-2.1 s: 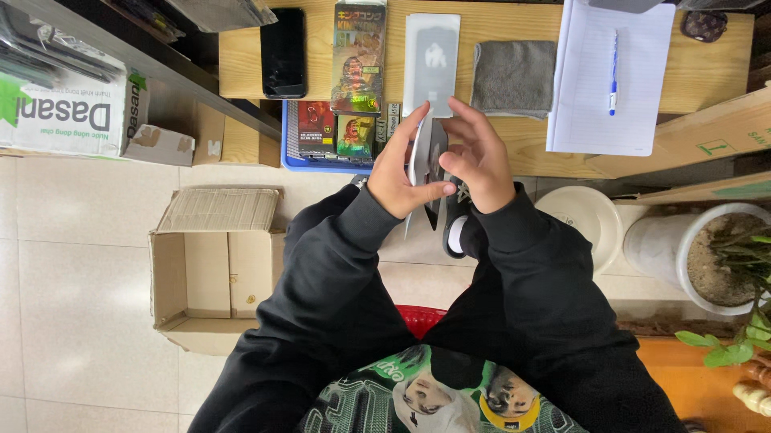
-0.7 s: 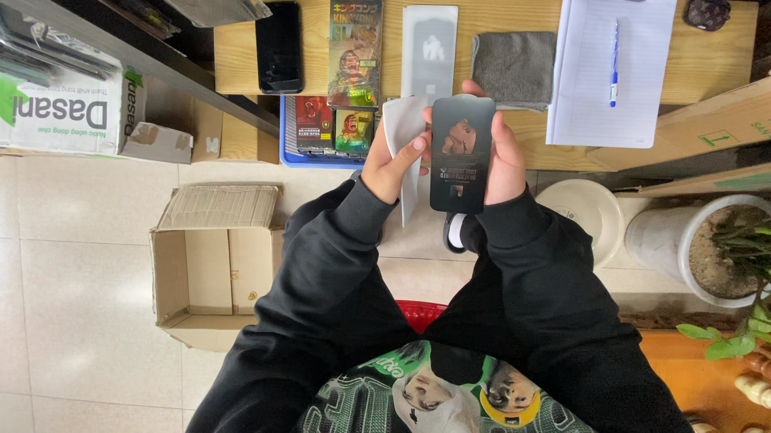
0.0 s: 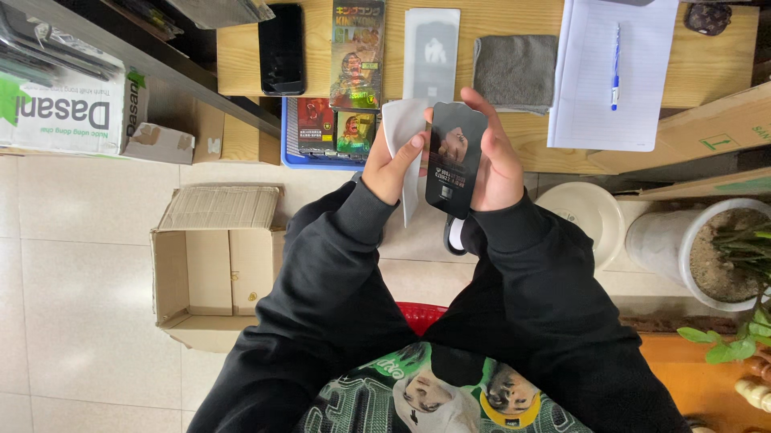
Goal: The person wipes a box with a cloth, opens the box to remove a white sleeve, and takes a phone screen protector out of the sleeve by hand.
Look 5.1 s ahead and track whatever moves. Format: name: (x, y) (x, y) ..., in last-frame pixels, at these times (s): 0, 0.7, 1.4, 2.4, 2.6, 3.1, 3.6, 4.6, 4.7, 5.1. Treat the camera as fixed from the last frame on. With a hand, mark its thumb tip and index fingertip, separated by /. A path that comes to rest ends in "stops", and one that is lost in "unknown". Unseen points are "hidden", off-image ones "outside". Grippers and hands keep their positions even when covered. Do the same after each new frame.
black screen protector with gorilla logo: (454, 159) (448, 140) (425, 148) (425, 153) (425, 150) (425, 147) (447, 134) (498, 119) (456, 136) (450, 121)
white translucent sleeve: (406, 153) (424, 147) (398, 181) (398, 187) (398, 187) (398, 187) (436, 141) (446, 142) (434, 151) (439, 166)
left hand: (425, 141)/(423, 121) (458, 173)/(431, 110) (394, 137)/(442, 144) (391, 138)/(444, 152) (389, 133)/(446, 154) (394, 132)/(447, 148) (444, 159)/(451, 117) (433, 154)/(437, 149) (435, 156)/(439, 153) (450, 158)/(438, 154)
right hand: (486, 137)/(466, 98) (457, 143)/(472, 97) (465, 154)/(470, 112) (456, 165)/(469, 118) (455, 161)/(466, 114) (456, 153)/(464, 108) (435, 154)/(468, 100) (475, 134)/(527, 94) (454, 147)/(504, 97) (453, 147)/(462, 113)

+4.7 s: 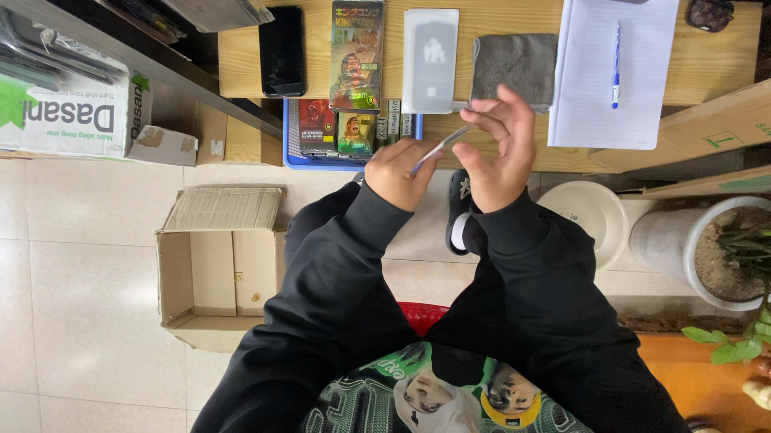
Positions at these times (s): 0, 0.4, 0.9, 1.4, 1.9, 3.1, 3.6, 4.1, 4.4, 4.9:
black screen protector with gorilla logo: (455, 136) (448, 121) hidden hidden hidden hidden hidden hidden hidden hidden
white translucent sleeve: (434, 152) (438, 165) (425, 171) (421, 170) (391, 152) (359, 77) (359, 50) (355, 41) (351, 52) (351, 52)
left hand: (435, 156)/(438, 153) (450, 158)/(438, 154) (450, 157)/(436, 154) (437, 150)/(425, 143) (337, 100)/(359, 108) (351, 75)/(348, 73) (357, 68)/(346, 48) (388, 83)/(350, 49) (429, 104)/(410, 99) (420, 113)/(424, 127)
right hand: (452, 148)/(502, 97) (452, 147)/(460, 113) (446, 154)/(451, 139) (437, 156)/(455, 114) (403, 206)/(411, 219) (484, 125)/(485, 116) (483, 121)/(466, 144) (477, 119)/(463, 131) (479, 121)/(472, 116) (462, 129)/(462, 125)

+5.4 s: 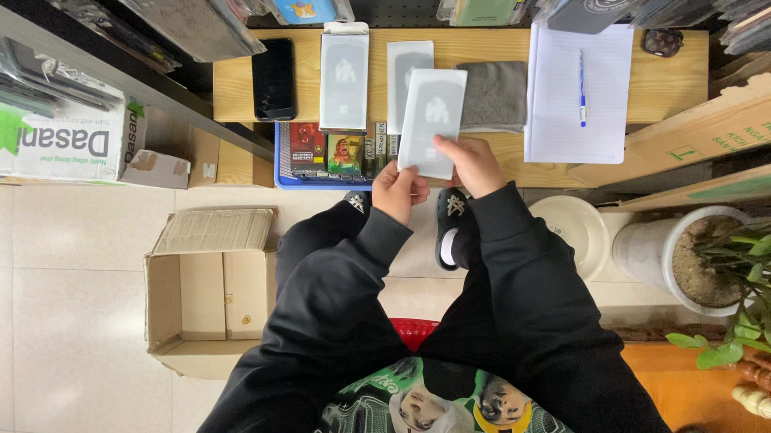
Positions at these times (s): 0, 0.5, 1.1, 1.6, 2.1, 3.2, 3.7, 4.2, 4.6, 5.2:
white translucent sleeve: (431, 124) (377, 172) (379, 175) (368, 172) (349, 166) (433, 239) (413, 218) (394, 197) (383, 195) (340, 167)
black screen protector with gorilla logo: hidden hidden (383, 116) (365, 104) (334, 91) (503, 143) (422, 205) (404, 189) (397, 188) (359, 163)
left hand: (415, 175)/(419, 179) (357, 153)/(399, 111) (362, 152)/(426, 156) (342, 142)/(412, 150) (315, 132)/(391, 138) (430, 195)/(492, 226) (401, 161)/(458, 181) (376, 152)/(434, 162) (373, 144)/(407, 132) (319, 126)/(377, 112)
right hand: (434, 146)/(439, 158) (394, 202)/(395, 214) (389, 211)/(389, 212) (395, 218)/(392, 214) (429, 172)/(426, 165) (559, 112)/(534, 82) (475, 147)/(451, 127) (444, 160)/(445, 136) (411, 209)/(398, 151) (372, 276)/(344, 236)

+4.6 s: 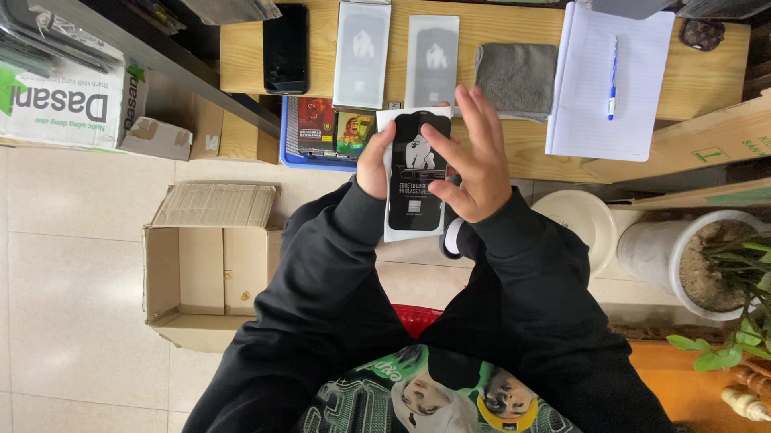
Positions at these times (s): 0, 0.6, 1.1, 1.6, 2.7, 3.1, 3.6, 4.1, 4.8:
white translucent sleeve: (413, 180) (368, 147) (406, 175) (416, 185) (400, 172) (417, 188) (417, 187) (423, 190) (416, 173)
black screen protector with gorilla logo: (418, 172) (379, 142) (414, 170) (424, 183) (406, 164) (424, 183) (423, 179) (429, 185) (418, 168)
left hand: (395, 123)/(433, 112) (338, 99)/(401, 88) (386, 118)/(436, 115) (413, 138)/(443, 146) (377, 116)/(424, 102) (410, 131)/(450, 131) (408, 129)/(449, 137) (420, 136)/(464, 135) (388, 124)/(448, 127)
right hand: (433, 196)/(423, 132) (387, 264)/(359, 219) (422, 217)/(395, 174) (464, 174)/(446, 123) (400, 238)/(371, 201) (440, 202)/(414, 154) (431, 217)/(411, 161) (444, 192)/(430, 130) (459, 176)/(451, 114)

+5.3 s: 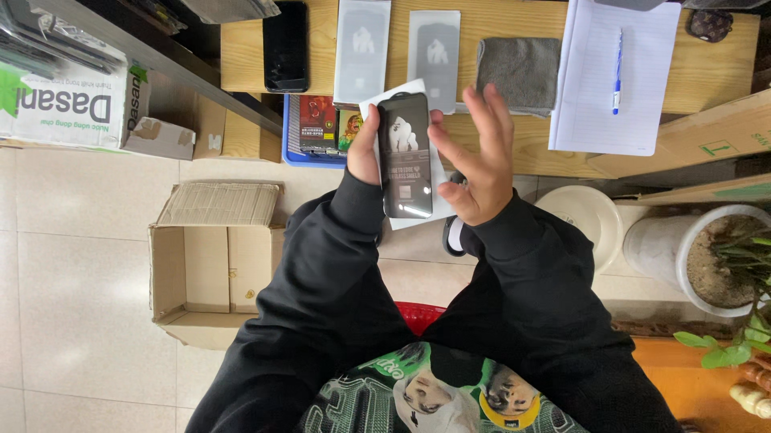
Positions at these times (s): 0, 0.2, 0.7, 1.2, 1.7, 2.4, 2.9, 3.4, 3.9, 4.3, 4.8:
white translucent sleeve: (407, 159) (393, 148) (368, 134) (379, 148) (382, 163) (384, 162) (423, 173) (423, 154) (406, 145) (416, 152) (418, 153)
black screen protector with gorilla logo: (405, 155) (390, 147) (361, 128) (375, 125) (370, 126) (395, 138) (441, 166) (441, 160) (488, 157) (479, 163) (480, 158)
left hand: (375, 110)/(430, 113) (352, 99)/(417, 103) (312, 104)/(353, 81) (318, 102)/(345, 76) (312, 105)/(343, 76) (362, 100)/(381, 79) (458, 177)/(447, 104) (470, 184)/(438, 94) (422, 138)/(409, 91) (434, 146)/(435, 101) (446, 141)/(444, 115)
right hand: (444, 199)/(429, 135) (431, 218)/(413, 158) (429, 236)/(400, 185) (428, 224)/(399, 175) (440, 219)/(417, 164) (419, 235)/(393, 191) (458, 186)/(436, 139) (451, 151)/(462, 97) (535, 116)/(498, 85) (524, 129)/(482, 97) (529, 127)/(487, 93)

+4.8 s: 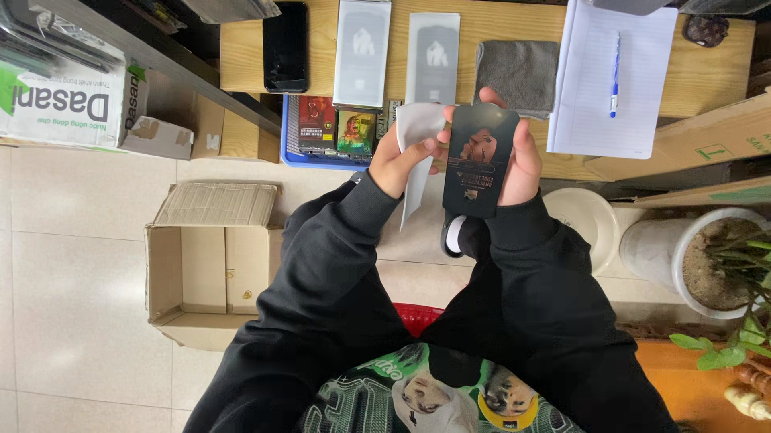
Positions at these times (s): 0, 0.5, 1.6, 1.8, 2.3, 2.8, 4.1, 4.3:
white translucent sleeve: (417, 154) (418, 143) (400, 134) (404, 134) (437, 142) (406, 183) (433, 210) (442, 209)
black screen protector with gorilla logo: (478, 160) (493, 156) (477, 151) (471, 150) (454, 133) (424, 149) (460, 185) (489, 174)
left hand: (445, 143)/(443, 117) (445, 147)/(434, 120) (421, 138)/(406, 111) (433, 142)/(413, 118) (461, 159)/(453, 113) (384, 122)/(459, 147) (437, 155)/(492, 185) (445, 156)/(468, 165)
right hand: (527, 129)/(485, 95) (543, 123)/(501, 91) (514, 122)/(492, 91) (503, 124)/(491, 91) (464, 136)/(479, 97) (516, 112)/(498, 120) (514, 161)/(469, 110) (548, 138)/(496, 99)

